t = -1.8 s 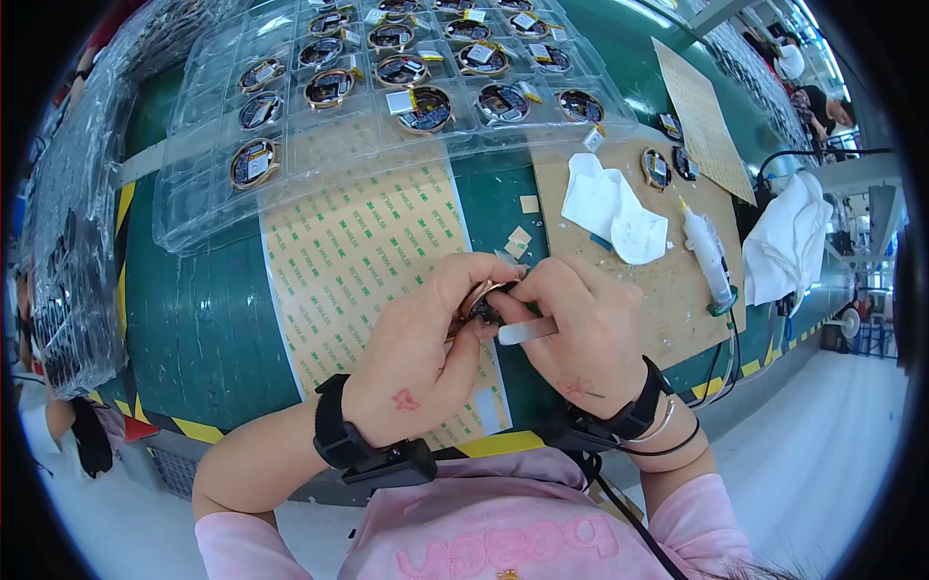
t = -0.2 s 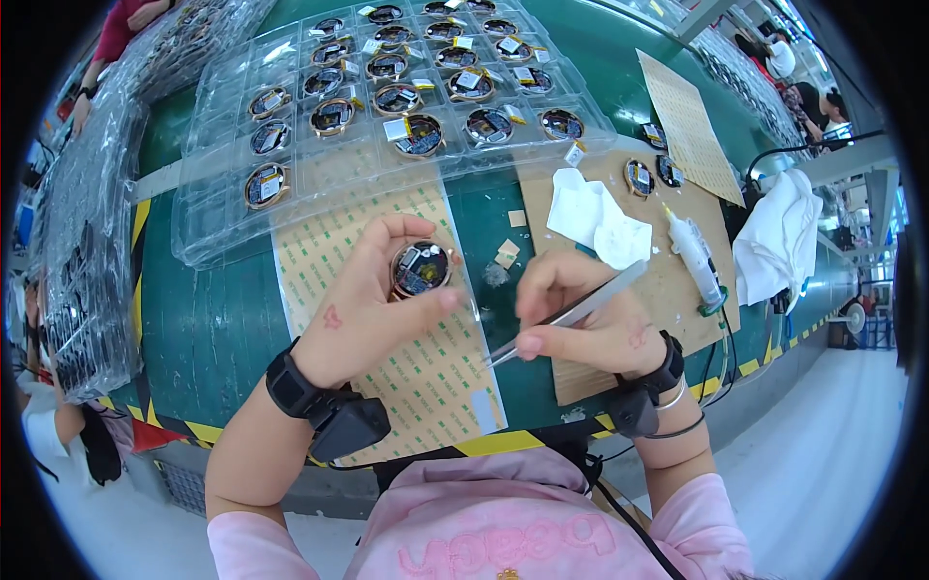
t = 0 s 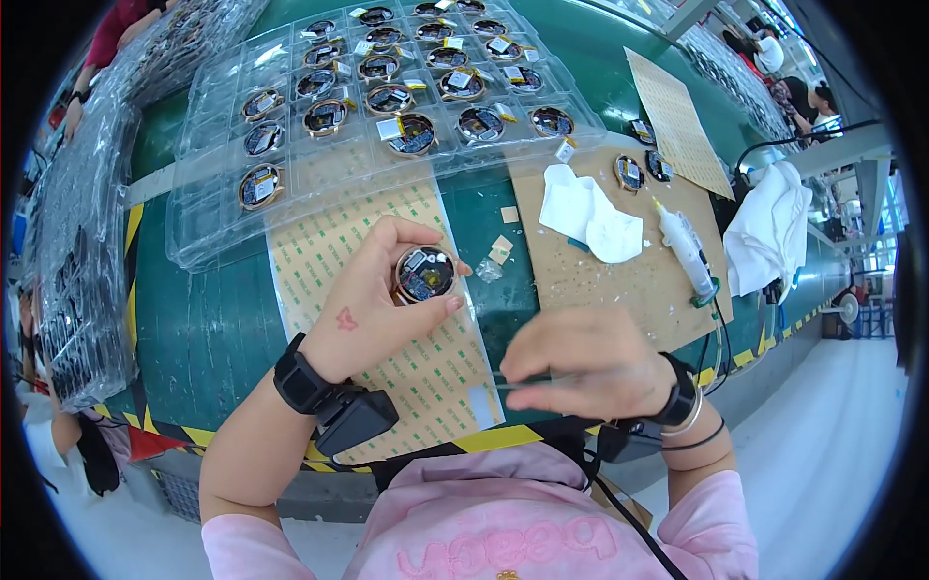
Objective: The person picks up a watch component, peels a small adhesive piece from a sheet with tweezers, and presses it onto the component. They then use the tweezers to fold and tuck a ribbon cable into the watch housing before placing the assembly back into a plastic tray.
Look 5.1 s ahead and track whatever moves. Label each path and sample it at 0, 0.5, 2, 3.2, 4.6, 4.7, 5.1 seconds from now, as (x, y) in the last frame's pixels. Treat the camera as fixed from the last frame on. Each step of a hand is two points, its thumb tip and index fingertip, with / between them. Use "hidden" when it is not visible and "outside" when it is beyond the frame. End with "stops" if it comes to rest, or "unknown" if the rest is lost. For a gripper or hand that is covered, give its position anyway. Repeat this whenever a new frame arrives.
round rose-gold watch housing: (424, 274) (435, 273) (448, 287) (450, 298) (443, 298) (446, 299) (441, 307)
metal tweezers: (540, 381) (493, 391) (598, 321) (532, 362) (566, 322) (573, 312) (552, 312)
small tan adhesive piece: hidden hidden (510, 302) (457, 297) (448, 295) (449, 297) (447, 306)
left hand: (456, 299)/(438, 232) (461, 299)/(444, 243) (465, 323)/(464, 258) (460, 333)/(471, 272) (450, 305)/(464, 266) (451, 309)/(465, 269) (449, 319)/(468, 287)
right hand: (520, 398)/(519, 373) (522, 425)/(510, 416) (581, 322)/(584, 314) (502, 358)/(500, 348) (516, 336)/(526, 317) (513, 327)/(528, 308) (493, 321)/(504, 301)

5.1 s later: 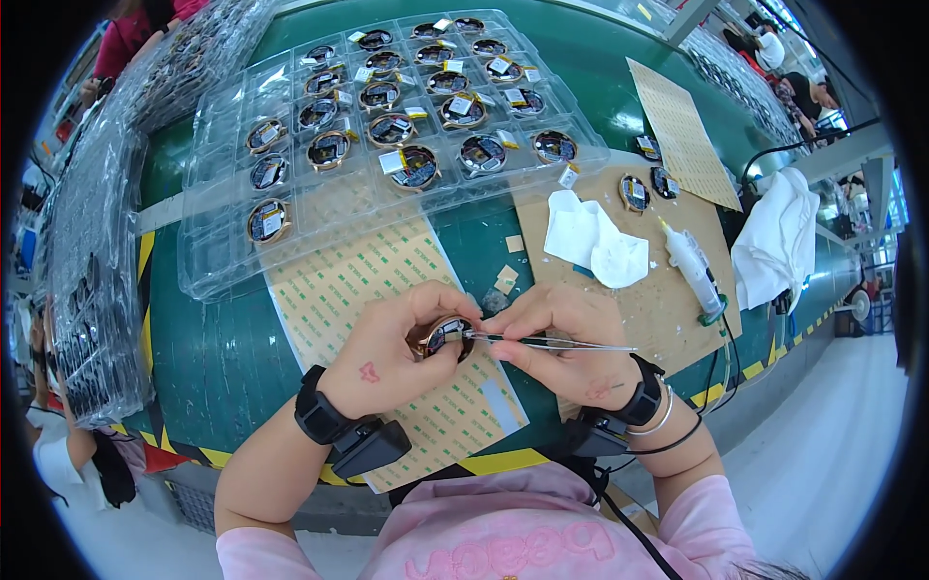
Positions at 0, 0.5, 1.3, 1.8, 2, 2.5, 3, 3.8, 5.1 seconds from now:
round rose-gold watch housing: (447, 338) (447, 343) (473, 329) (464, 327) (449, 317) (441, 338) (444, 342) (446, 346) (452, 337)
metal tweezers: (555, 344) (556, 345) (579, 310) (581, 294) (580, 292) (549, 336) (542, 338) (545, 324) (569, 294)
small tan adhesive piece: (453, 336) hidden hidden hidden hidden (450, 338) (455, 342) (454, 346) (481, 309)
left hand: (456, 349)/(473, 318) (455, 354)/(469, 324) (472, 333)/(491, 314) (474, 337)/(494, 313) (458, 335)/(479, 296) (443, 355)/(464, 319) (448, 358)/(469, 321) (449, 360)/(471, 326) (460, 375)/(476, 308)
right hand: (497, 353)/(507, 334) (500, 352)/(514, 341) (554, 318)/(564, 300) (560, 287)/(558, 280) (532, 303)/(527, 291) (485, 349)/(497, 335) (482, 350)/(492, 336) (486, 340)/(492, 336) (525, 301)/(535, 294)

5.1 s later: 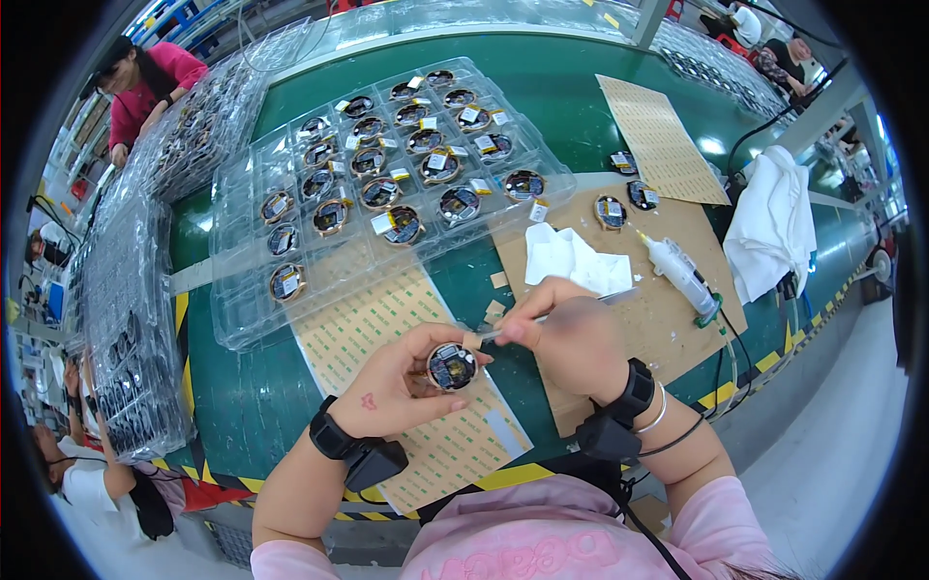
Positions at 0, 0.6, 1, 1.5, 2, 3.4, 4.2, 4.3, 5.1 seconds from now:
round rose-gold watch housing: (451, 367) (452, 361) (454, 366) (453, 369) (442, 344) (463, 333) (461, 356) stops
metal tweezers: (549, 318) (562, 304) (577, 359) (520, 307) (486, 337) (491, 388) (527, 339) (520, 335) (506, 341)
small tan adhesive piece: (472, 341) (502, 295) stops
left hand: (462, 400)/(471, 340) (459, 393)/(471, 332) (461, 396)/(481, 341) (461, 393)/(481, 341) (458, 377)/(448, 316) (454, 389)/(462, 297) (459, 363)/(472, 321) (461, 365)/(474, 321) (460, 363)/(471, 330)
right hand: (508, 329)/(518, 322) (519, 308)/(528, 295) (518, 313)/(509, 310) (507, 318)/(506, 310) (504, 333)/(501, 324) (475, 369)/(467, 351) (494, 355)/(493, 336) (496, 356)/(495, 337) (489, 360)/(491, 343)

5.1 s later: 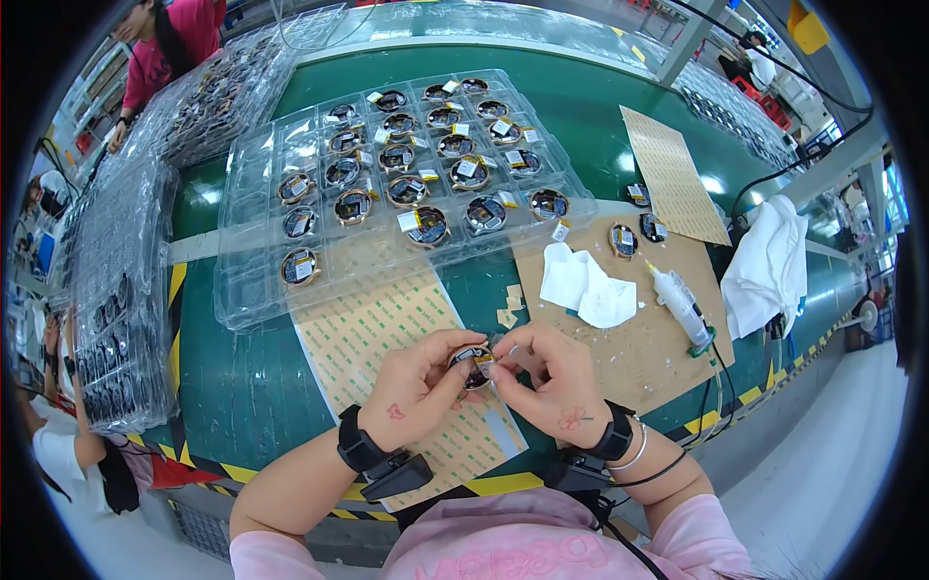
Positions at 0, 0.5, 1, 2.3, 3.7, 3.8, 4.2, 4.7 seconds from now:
round rose-gold watch housing: (472, 364) (468, 363) (470, 361) (477, 355) (475, 360) (475, 360) (476, 356) (487, 377)
metal tweezers: (517, 351) (532, 358) (516, 358) (531, 331) (539, 357) (539, 357) (544, 349) (529, 346)
left hand: (467, 368)/(482, 338) (462, 365)/(476, 334) (465, 372)/(482, 330) (461, 370)/(484, 324) (465, 363)/(489, 330) (464, 363)/(489, 329) (474, 373)/(489, 328) (489, 407)/(496, 340)
right hand: (498, 369)/(503, 352) (498, 369)/(504, 355) (490, 367)/(495, 353) (499, 349)/(498, 335) (493, 364)/(496, 347) (493, 364)/(495, 346) (492, 363)/(496, 346) (485, 374)/(481, 354)

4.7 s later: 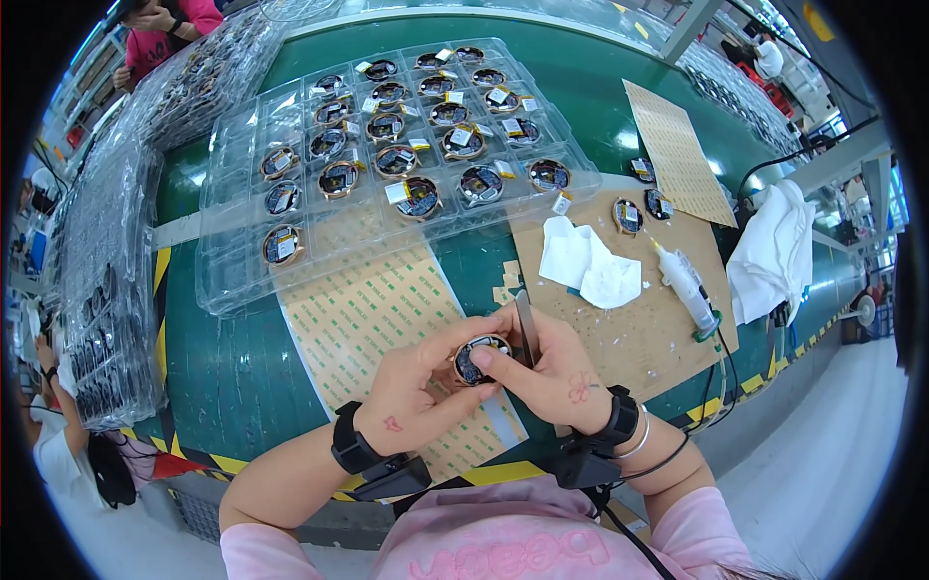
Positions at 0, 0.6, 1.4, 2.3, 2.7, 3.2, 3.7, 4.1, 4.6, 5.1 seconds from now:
round rose-gold watch housing: (482, 360) (475, 354) (489, 253) (344, 223) stops
metal tweezers: (527, 328) (526, 320) (550, 216) (349, 155) (356, 151) (351, 151) (479, 208) (559, 318) (568, 325) (540, 364)
round rose-gold watch housing: (338, 178) (338, 178) (338, 178) (338, 178) (338, 178) (341, 183) (431, 257) (451, 330) (438, 352) (444, 363)
left hand: (484, 393)/(491, 321) (481, 388)/(489, 324) (471, 360)/(452, 284) (478, 350)/(474, 302) (473, 345)/(468, 299) (471, 343)/(469, 302) (438, 308)/(404, 245) (473, 359)/(461, 287) (465, 376)/(459, 322) (463, 386)/(469, 341)
right hand: (480, 358)/(476, 336) (485, 361)/(474, 338) (502, 251)/(489, 220) (361, 172)/(375, 163) (357, 170)/(374, 163) (349, 177)/(364, 153) (443, 248)/(432, 225) (544, 256)/(513, 284) (538, 327)/(539, 330) (495, 381)/(490, 357)

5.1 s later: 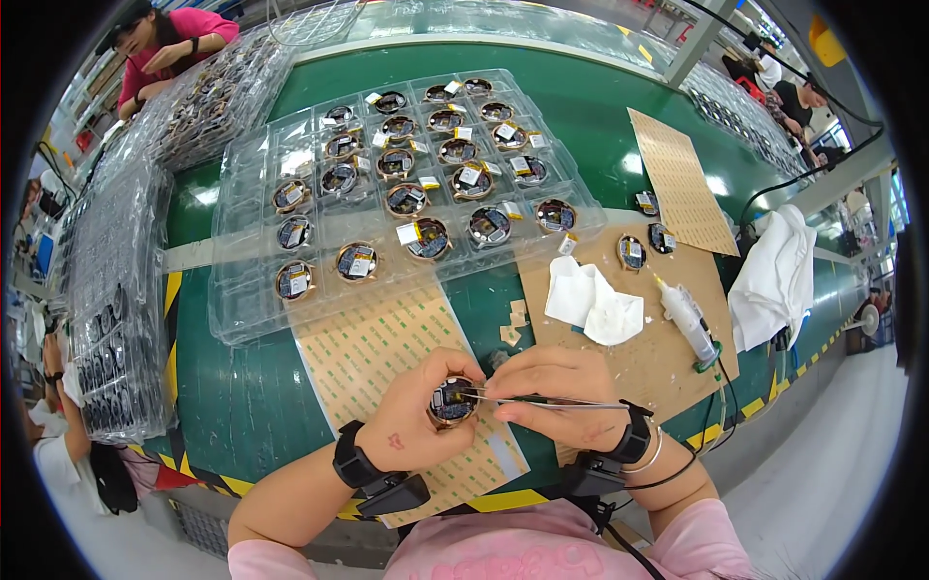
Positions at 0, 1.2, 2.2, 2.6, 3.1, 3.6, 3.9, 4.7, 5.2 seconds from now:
metal tweezers: (544, 402) (534, 409) (542, 394) (541, 379) (542, 393) (542, 389) (541, 404) (543, 412) (538, 387)
right hand: (502, 417)/(497, 396) (492, 408)/(488, 394) (496, 395)/(494, 386) (498, 383)/(489, 380) (500, 388)/(491, 382) (502, 394)/(492, 392) (498, 404)/(495, 395) (496, 407)/(497, 400) (497, 391)/(494, 395)

